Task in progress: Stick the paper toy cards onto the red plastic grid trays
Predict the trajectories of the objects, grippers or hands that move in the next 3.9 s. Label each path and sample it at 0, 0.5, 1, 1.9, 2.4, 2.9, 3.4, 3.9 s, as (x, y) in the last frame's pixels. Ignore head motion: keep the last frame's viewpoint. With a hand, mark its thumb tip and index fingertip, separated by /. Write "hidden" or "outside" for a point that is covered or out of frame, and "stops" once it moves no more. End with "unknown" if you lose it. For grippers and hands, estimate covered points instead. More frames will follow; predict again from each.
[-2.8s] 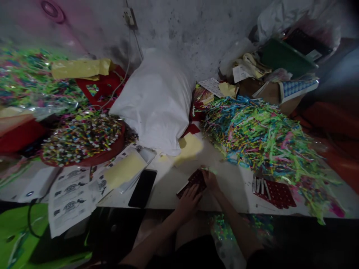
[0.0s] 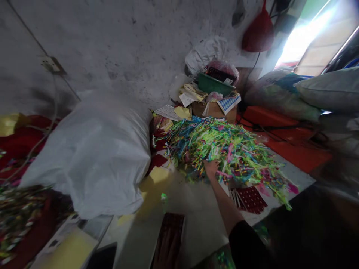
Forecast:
small bunch of green ribbon toys: (209, 155) (195, 178) (180, 204) (180, 204) (173, 198) (160, 202) stops
right hand: (205, 159)/(212, 158) (188, 185)/(195, 179) (223, 159)/(229, 159) unknown

